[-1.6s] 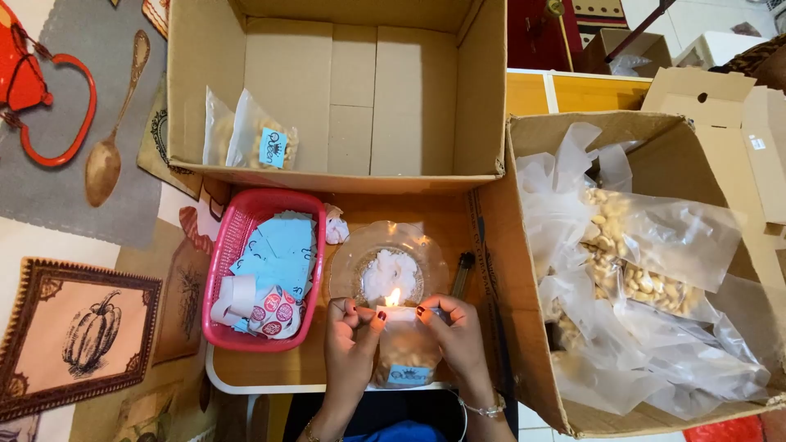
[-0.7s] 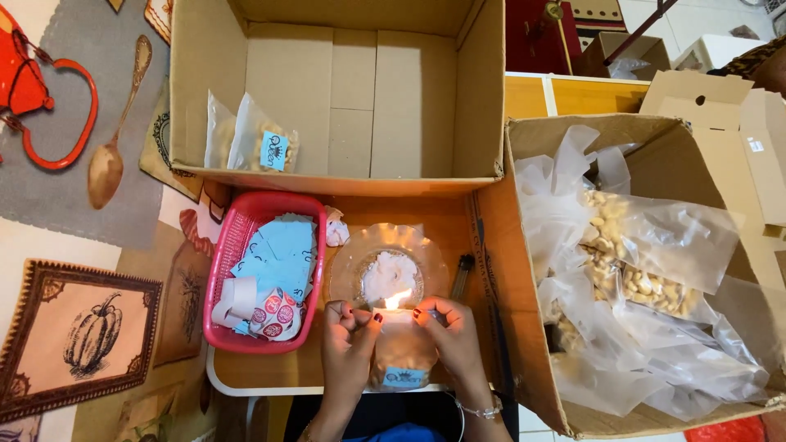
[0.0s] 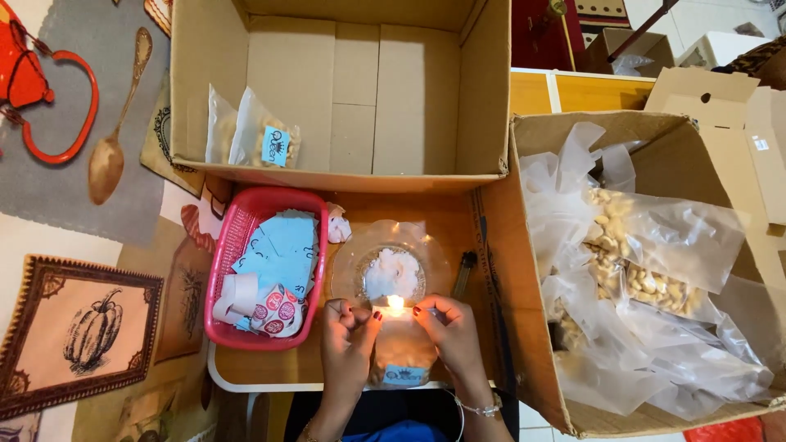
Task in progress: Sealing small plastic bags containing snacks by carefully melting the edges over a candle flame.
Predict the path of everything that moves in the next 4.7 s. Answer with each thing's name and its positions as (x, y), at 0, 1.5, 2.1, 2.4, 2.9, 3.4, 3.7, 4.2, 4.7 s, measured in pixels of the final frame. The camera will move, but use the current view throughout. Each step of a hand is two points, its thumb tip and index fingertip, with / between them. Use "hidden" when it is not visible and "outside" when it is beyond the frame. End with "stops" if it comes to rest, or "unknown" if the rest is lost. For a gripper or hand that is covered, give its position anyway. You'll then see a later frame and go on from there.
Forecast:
small clear snack bag with blue label: (403, 349) (418, 350) (413, 369) (416, 379) (406, 385) (405, 393) (404, 389) (411, 396) (412, 397)
left hand: (376, 319)/(351, 320) (394, 317)/(394, 325) (380, 354)/(382, 350) (369, 366)/(369, 354) (350, 385)/(334, 338) (381, 375)/(382, 370) (349, 405)/(328, 348) (388, 384)/(370, 370) (395, 387)/(389, 396)
right hand: (418, 312)/(418, 321) (436, 316)/(433, 318) (435, 348)/(432, 356) (437, 358)/(433, 369) (426, 365)/(420, 371) (422, 369)/(420, 377) (424, 370)/(421, 378) (424, 376)/(422, 382) (425, 382)/(422, 383)

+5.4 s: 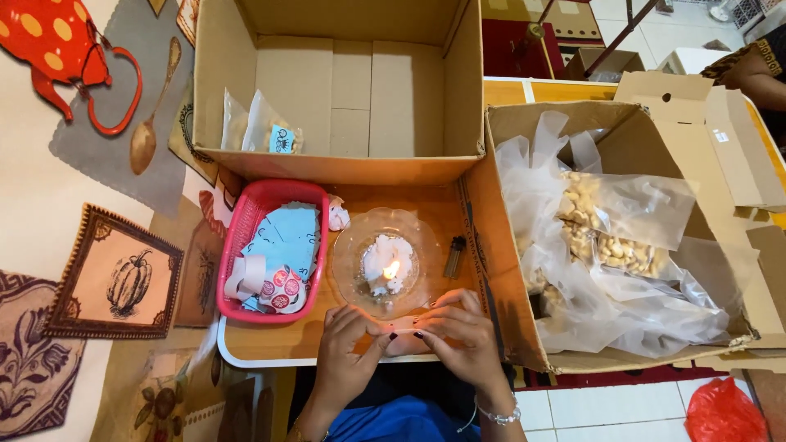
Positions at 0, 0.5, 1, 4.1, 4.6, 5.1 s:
small clear snack bag with blue label: (405, 338) (402, 333) (400, 324) (397, 321) (396, 323) (400, 329)
left hand: (391, 332)/(379, 341) (377, 323)/(370, 314) (372, 306)/(369, 290) (377, 295)/(374, 298) stops
right hand: (417, 329)/(420, 329) (421, 320)/(424, 323) (425, 299)/(421, 296) (469, 303)/(478, 305) (414, 287)/(406, 295) (414, 281)/(408, 291)

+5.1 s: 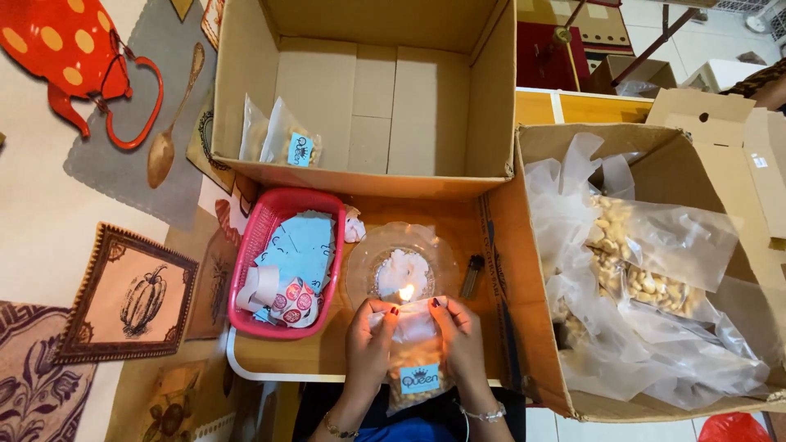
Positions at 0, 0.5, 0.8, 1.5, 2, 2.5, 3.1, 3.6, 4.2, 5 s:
small clear snack bag with blue label: (416, 354) (413, 350) (408, 354) (416, 349) (411, 352) (413, 351) (409, 351) (409, 353) (425, 356) (433, 360)
left hand: (393, 316)/(392, 321) (389, 311)/(390, 313) (381, 313)/(381, 313) (393, 309)/(395, 312) (386, 312)/(388, 316) (389, 311)/(390, 316) (384, 312)/(386, 315) (389, 325)/(389, 327) (409, 347)/(412, 345) (422, 357)/(422, 353)
right hand: (432, 304)/(426, 314) (428, 298)/(420, 307) (420, 300)/(417, 316) (432, 296)/(425, 304) (424, 299)/(418, 308) (428, 298)/(420, 308) (424, 299)/(415, 307) (431, 315)/(424, 328) (449, 332)/(446, 337) (451, 350)/(449, 338)

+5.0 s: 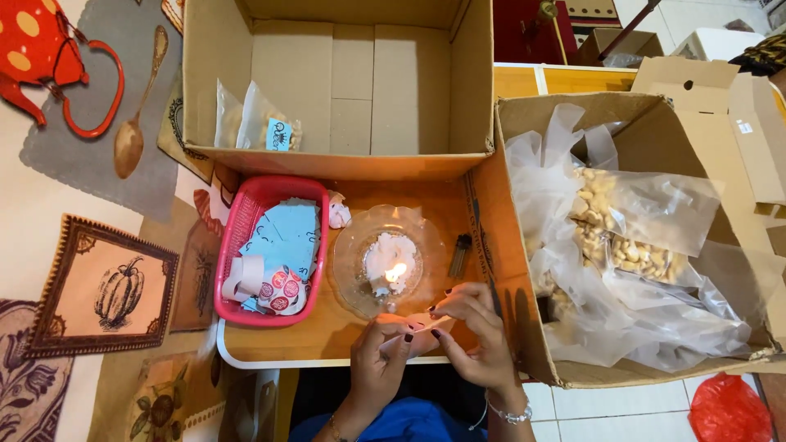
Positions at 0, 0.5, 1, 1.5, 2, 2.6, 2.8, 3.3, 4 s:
small clear snack bag with blue label: (420, 336) (421, 335) (423, 335) (421, 337) (417, 334) (400, 326) (397, 326) (396, 322) (389, 329)
left hand: (408, 334)/(409, 330) (407, 334)/(409, 331) (407, 335)/(409, 332) (406, 337)/(408, 334) (400, 331)/(404, 329) (380, 306)/(384, 298) (374, 304)/(379, 295) (372, 299)/(377, 288) (363, 310)/(367, 297)
right hand: (437, 326)/(435, 314) (430, 332)/(433, 314) (424, 342)/(436, 311) (421, 345)/(424, 308) (437, 325)/(429, 289) (424, 291)/(415, 301) (418, 283)/(414, 303) (415, 277)/(406, 290) (403, 284)/(399, 303)

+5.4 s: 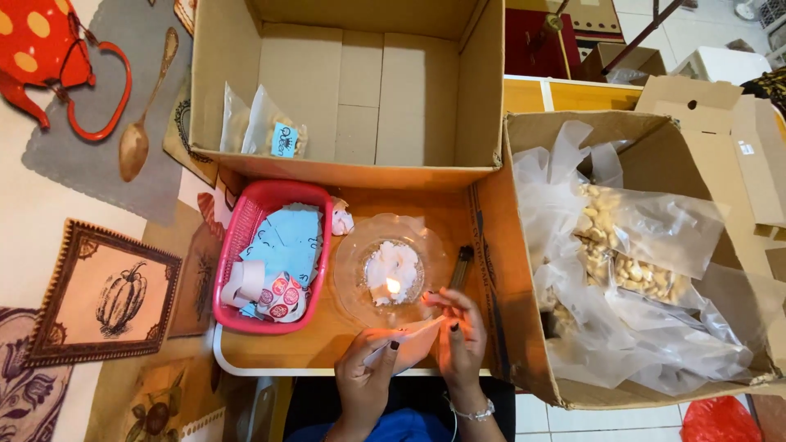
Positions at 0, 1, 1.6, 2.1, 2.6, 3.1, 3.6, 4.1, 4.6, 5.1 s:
small clear snack bag with blue label: (411, 344) (416, 346) (413, 349) (418, 350) (423, 355) (414, 360) (399, 342) (386, 337) (390, 337) (402, 336)
left hand: (393, 342)/(398, 337) (399, 346)/(406, 339) (400, 346)/(407, 339) (402, 347)/(409, 338) (414, 350)/(410, 347) (408, 350)/(395, 357) (372, 324)/(359, 299) (355, 311)/(340, 303) (357, 304)/(345, 299) (372, 303)/(360, 298)
right hand: (450, 323)/(441, 297) (429, 342)/(429, 315) (427, 338)/(429, 326) (434, 334)/(436, 339) (432, 348)/(454, 350) (420, 347)/(420, 351) (418, 309)/(417, 314) (405, 303)/(406, 313) (409, 297)/(406, 301) (423, 296)/(421, 300)

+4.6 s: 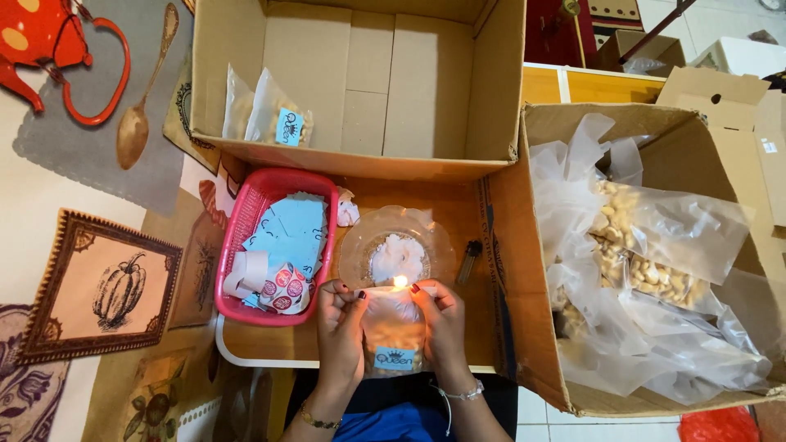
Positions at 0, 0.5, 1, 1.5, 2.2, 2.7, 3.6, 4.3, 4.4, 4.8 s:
small clear snack bag with blue label: (394, 331) (406, 331) (419, 333) (407, 331) (405, 330) (417, 331) (414, 333) (431, 338) (431, 342) (431, 364)
left hand: (362, 297)/(349, 292) (377, 297)/(364, 291) (392, 297)/(378, 293) (378, 295)/(364, 291) (375, 294)/(362, 291) (390, 295)/(375, 288) (385, 295)/(373, 291) (402, 332)/(405, 325) (404, 336)/(406, 333) (400, 364)/(399, 358)
right hand: (414, 291)/(412, 296) (429, 290)/(427, 295) (443, 294)/(444, 296) (430, 291)/(429, 294) (429, 291)/(425, 295) (441, 292)/(442, 295) (439, 292)/(439, 301) (457, 315)/(454, 321) (458, 320)/(454, 326) (457, 344)/(453, 349)

